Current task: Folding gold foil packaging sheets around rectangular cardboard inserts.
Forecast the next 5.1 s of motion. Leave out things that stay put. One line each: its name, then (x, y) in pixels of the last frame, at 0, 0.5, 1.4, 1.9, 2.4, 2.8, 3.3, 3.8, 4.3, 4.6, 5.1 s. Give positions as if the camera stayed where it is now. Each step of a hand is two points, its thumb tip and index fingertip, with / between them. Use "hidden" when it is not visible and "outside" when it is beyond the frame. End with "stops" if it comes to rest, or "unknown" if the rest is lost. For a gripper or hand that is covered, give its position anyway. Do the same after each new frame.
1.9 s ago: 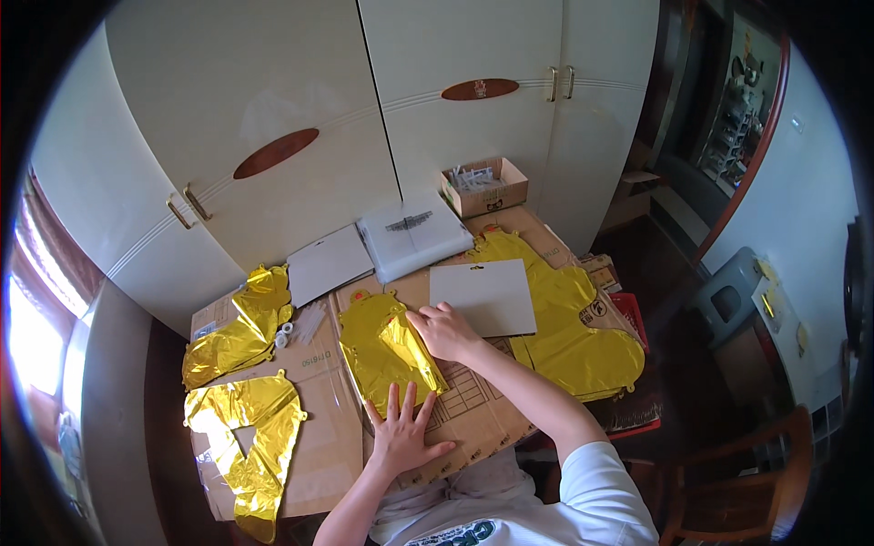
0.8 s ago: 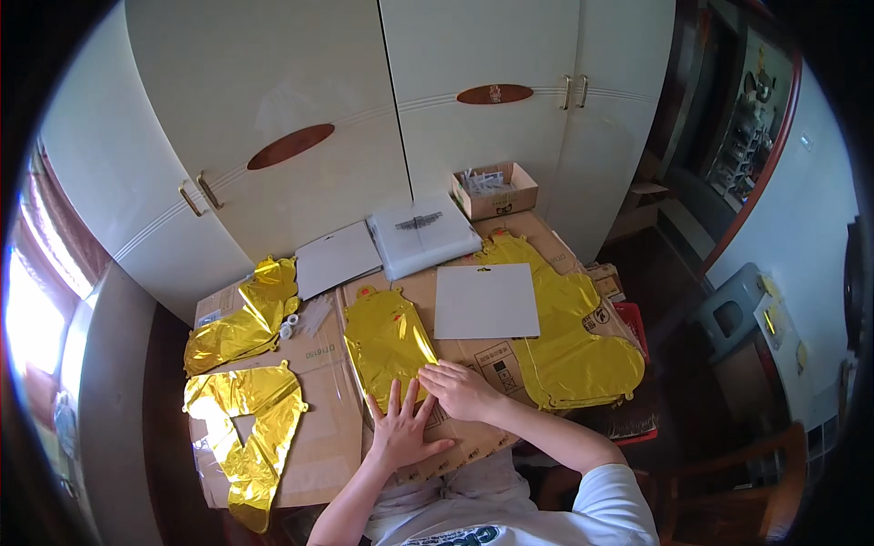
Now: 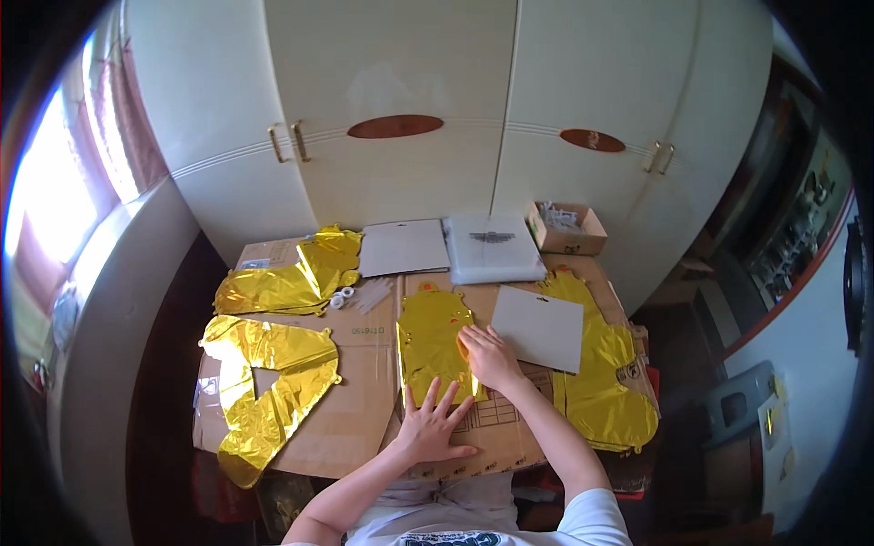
folded gold foil balloon: (436, 344) (444, 358) (457, 383) (459, 382) (461, 381) (462, 380) (474, 376) (476, 376) (474, 376) (472, 375) (465, 378)
grey cardboard insert with hang slot: (538, 328) (541, 334) (552, 346) stops
left hand: (476, 450)/(471, 396) (481, 462)/(480, 412) (487, 488)/(493, 440) stops
right hand: (471, 349)/(462, 332) (515, 353)/(520, 329) (477, 359)/(472, 349) (477, 359)/(471, 348) (477, 358)/(472, 349) (485, 367)/(485, 346) (500, 433)/(509, 416) (496, 435)/(509, 417) (492, 460)/(492, 441) (503, 460)/(505, 442) (508, 424)/(512, 401)

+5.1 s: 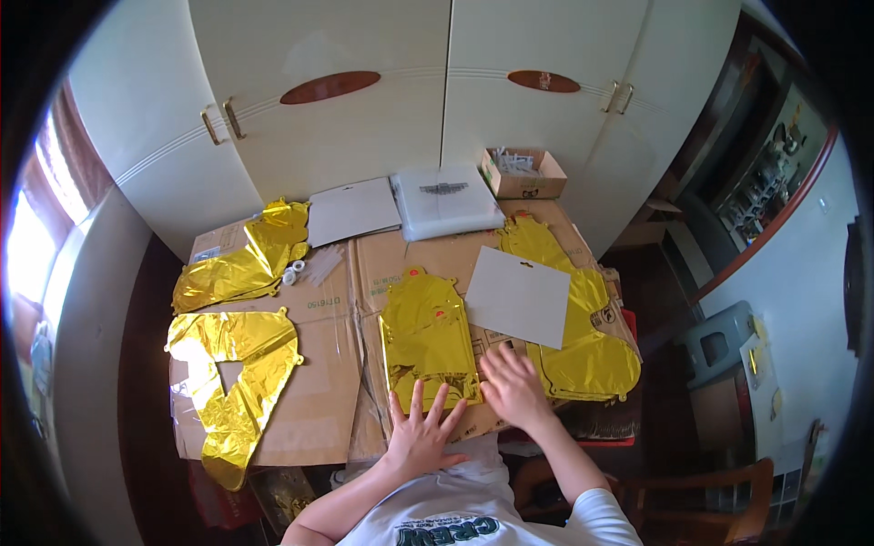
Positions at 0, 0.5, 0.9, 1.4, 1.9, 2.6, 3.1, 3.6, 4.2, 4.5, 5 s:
folded gold foil balloon: (427, 341) (421, 346) (416, 350) (419, 351) (419, 352) (418, 352) (395, 341) stops
grey cardboard insert with hang slot: (518, 296) (516, 292) (516, 291) (517, 298) (517, 298) (519, 290) (475, 394) (440, 430) (432, 412) (432, 396) (432, 381)
right hand: (483, 384)/(485, 359) (512, 340)/(501, 304) (519, 335)/(491, 296) (503, 334)/(494, 290) (501, 330)/(467, 309) (513, 324)/(502, 295) (484, 441)/(465, 429) (443, 481)/(430, 470) (454, 415)/(451, 385) (452, 400)/(451, 369) (454, 382)/(451, 355)

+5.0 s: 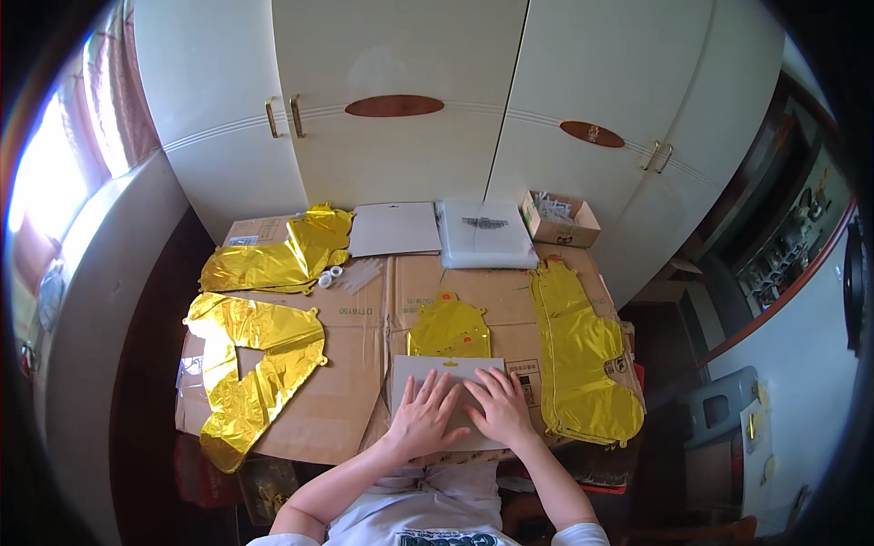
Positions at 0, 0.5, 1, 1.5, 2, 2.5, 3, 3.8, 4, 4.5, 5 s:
folded gold foil balloon: (448, 332) (444, 330) (440, 327) (442, 331) (439, 343) (442, 397) (447, 401) (445, 399) (447, 398) (457, 398) (461, 387)
left hand: (467, 429)/(455, 386) (468, 430)/(458, 386) (470, 430)/(459, 385) (471, 433)/(460, 389) (469, 438)/(459, 393) (468, 443)/(460, 401) (467, 441)/(461, 398) (469, 445)/(460, 397) (458, 438)/(453, 405) (452, 397)/(442, 354) (451, 407)/(438, 359)
right hand: (467, 407)/(469, 382) (474, 337)/(486, 314) (459, 321)/(461, 317) (468, 317)/(464, 321) (471, 334)/(466, 330) (479, 402)/(471, 396) (477, 400)/(471, 392) (457, 385)/(442, 367) (458, 385)/(442, 366) (457, 388)/(443, 368) (472, 391)/(460, 365)

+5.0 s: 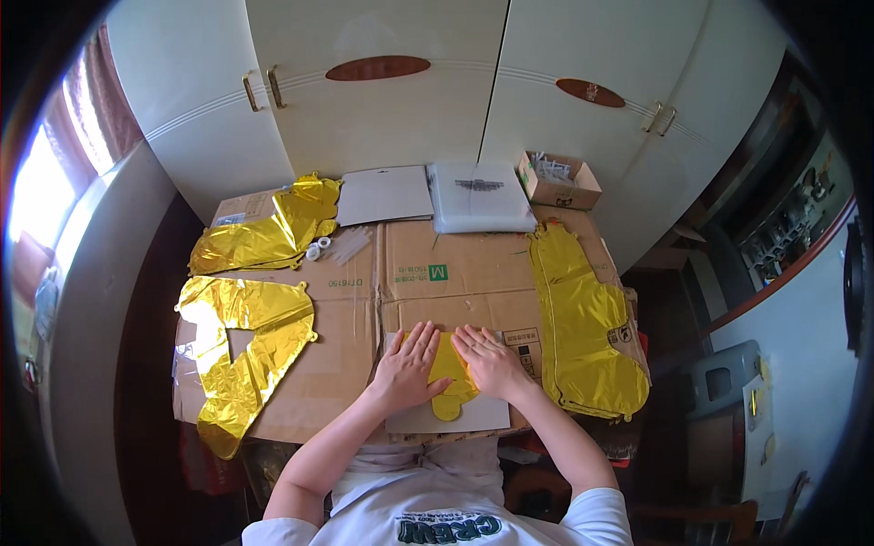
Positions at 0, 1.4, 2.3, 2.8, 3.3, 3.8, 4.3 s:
left hand: (448, 379)/(433, 329) (432, 406)/(435, 400) (435, 387)/(429, 388) (444, 375)/(433, 376) (431, 356)/(421, 358) (441, 393)/(443, 381) (468, 409)/(453, 368)
right hand: (470, 362)/(457, 335) (461, 396)/(451, 344) (469, 368)/(446, 348) stops

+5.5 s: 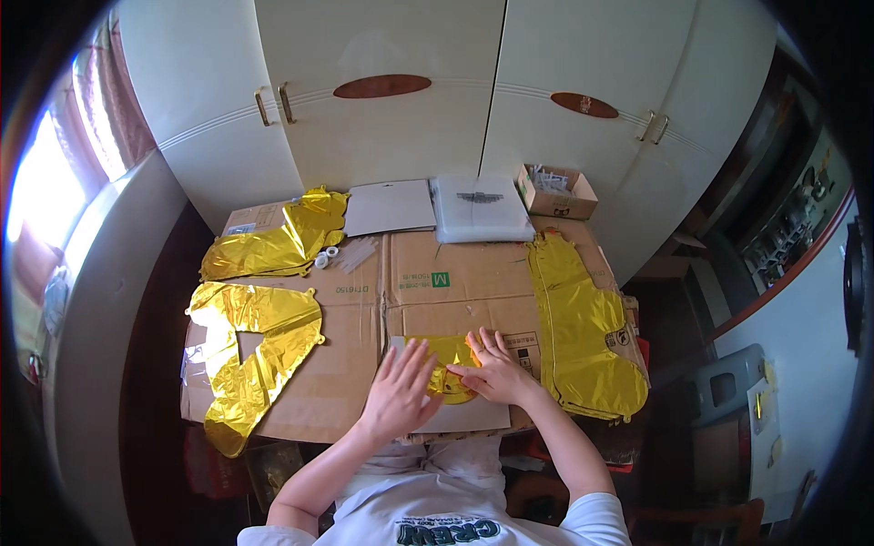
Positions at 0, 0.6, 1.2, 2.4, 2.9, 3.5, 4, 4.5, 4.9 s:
grey cardboard insert with hang slot: (449, 389) (449, 389) (449, 389) (449, 389) (449, 392) (373, 442) (336, 381) stops
left hand: (439, 396)/(434, 358) (442, 421)/(430, 380) (442, 418)/(431, 380) (441, 386)/(423, 338) (422, 449)/(425, 407) (325, 466)/(331, 459) (321, 439)/(327, 411) (455, 392)/(433, 338) (440, 380)/(433, 341)
right hand: (460, 381)/(448, 368) (460, 383)/(447, 367) (440, 380)/(429, 353) (446, 391)/(444, 348) stops

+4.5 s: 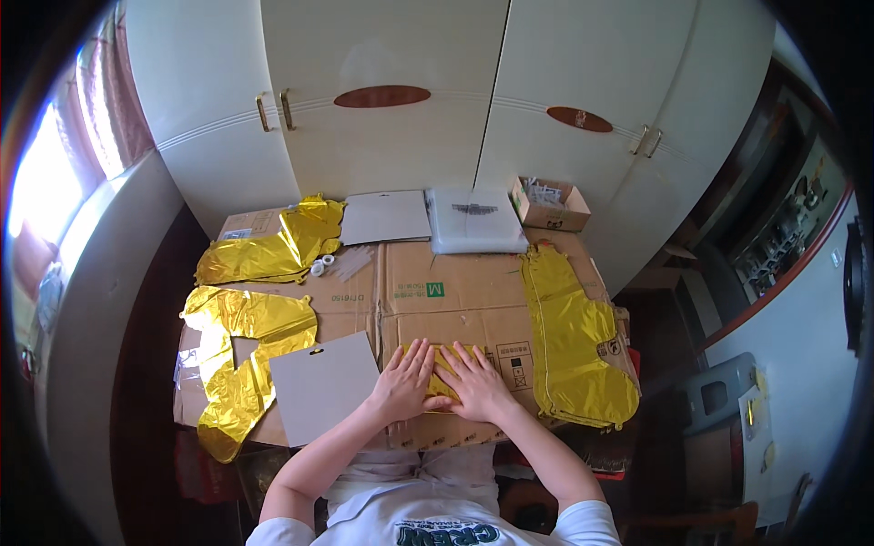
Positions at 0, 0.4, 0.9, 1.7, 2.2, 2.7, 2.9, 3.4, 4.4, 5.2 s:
folded gold foil balloon: (438, 373) (437, 378) (444, 379) (447, 439) (428, 385) (424, 377) (425, 378) (436, 369) (492, 346) (483, 362)
second grey cardboard insert: (385, 217) (385, 217) (385, 217) (385, 217) (385, 217) (385, 217) (385, 217) (385, 217) (389, 214) (415, 344)
left hand: (450, 400)/(428, 346) (435, 388)/(428, 349) (433, 387)/(428, 349) (411, 474)/(426, 426) (400, 386)/(407, 382) (396, 378)/(404, 372) (398, 381)/(404, 373) (396, 382)/(405, 369) (392, 245)/(391, 243) (377, 365)/(396, 363)
right hand: (442, 401)/(436, 360) (438, 401)/(443, 354) (463, 428)/(457, 375) (491, 435)/(477, 423) (471, 383)/(459, 375) (469, 376)/(456, 364) (465, 378)/(456, 364) (474, 371)/(466, 358) (528, 357)/(522, 342) (514, 342)/(500, 332)

